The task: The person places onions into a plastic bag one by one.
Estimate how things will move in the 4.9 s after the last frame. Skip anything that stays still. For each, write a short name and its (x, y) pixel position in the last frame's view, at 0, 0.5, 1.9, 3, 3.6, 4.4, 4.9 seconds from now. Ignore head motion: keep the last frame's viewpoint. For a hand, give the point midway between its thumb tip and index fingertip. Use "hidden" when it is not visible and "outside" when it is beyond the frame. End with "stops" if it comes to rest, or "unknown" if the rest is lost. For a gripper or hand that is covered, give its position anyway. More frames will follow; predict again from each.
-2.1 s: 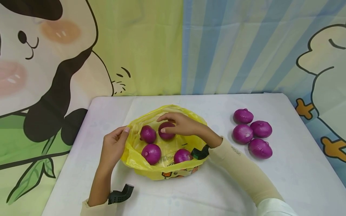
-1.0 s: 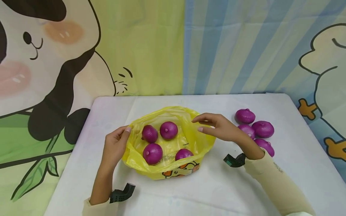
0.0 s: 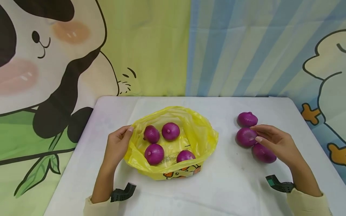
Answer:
purple onion: (263, 153) (263, 153) (261, 147) (240, 131) (212, 126) (189, 120) (172, 132)
right hand: (255, 134) (260, 142) (250, 142) (232, 128) (204, 125) (177, 123) (162, 136)

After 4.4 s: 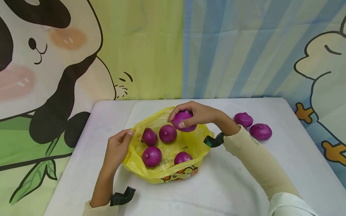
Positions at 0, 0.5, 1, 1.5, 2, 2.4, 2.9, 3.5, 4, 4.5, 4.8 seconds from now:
purple onion: (184, 121) (169, 133) (170, 151) stops
right hand: (173, 125) (159, 137) (158, 139) (159, 135) (172, 129) (185, 123) (209, 121) (242, 125) (242, 128) (231, 137) (231, 134)

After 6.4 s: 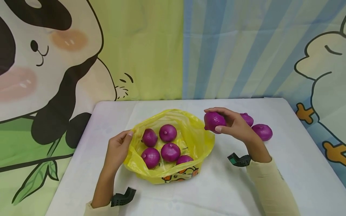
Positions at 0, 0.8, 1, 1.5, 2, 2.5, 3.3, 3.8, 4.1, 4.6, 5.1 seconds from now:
purple onion: (215, 121) (203, 116) (200, 113) (184, 117) (176, 129) (183, 140) stops
right hand: (211, 121) (199, 116) (195, 113) (178, 117) (168, 130) (171, 131) (174, 129) (188, 122) (206, 114) (234, 115) (256, 117)

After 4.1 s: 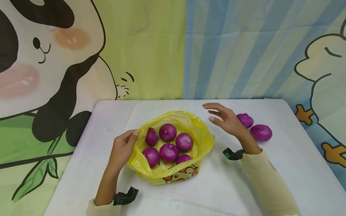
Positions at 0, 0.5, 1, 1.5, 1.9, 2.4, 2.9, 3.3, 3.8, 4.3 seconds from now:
purple onion: (261, 133) (261, 133) (261, 133) (261, 133) (259, 131) (259, 132) (257, 128) (252, 125) (243, 122) (219, 115)
right hand: (206, 114) (235, 115) (256, 118) (254, 120) (253, 126) (252, 128) (251, 123) (246, 120) (234, 117) (210, 114)

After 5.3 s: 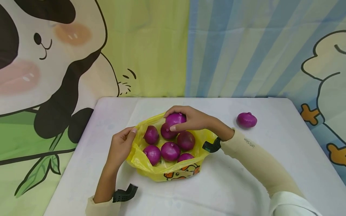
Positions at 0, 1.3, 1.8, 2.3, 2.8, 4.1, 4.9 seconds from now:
purple onion: (176, 122) (168, 133) (167, 136) stops
purple onion: (247, 120) (247, 120) (247, 120) (247, 120) (247, 120) (245, 119) (237, 111)
right hand: (167, 124) (170, 130) (183, 125) (203, 118) (232, 110) (241, 116) (231, 110)

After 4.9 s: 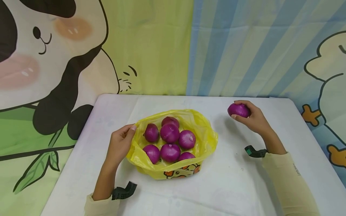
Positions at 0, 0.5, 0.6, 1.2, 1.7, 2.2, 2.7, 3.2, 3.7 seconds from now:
purple onion: (238, 111) (227, 104) (226, 105) (206, 111) (177, 128) (161, 135) (152, 142) (153, 146) (153, 146)
right hand: (233, 109) (222, 106) (221, 105) (201, 113) (172, 130) (155, 139) (154, 143) (163, 140) (209, 130)

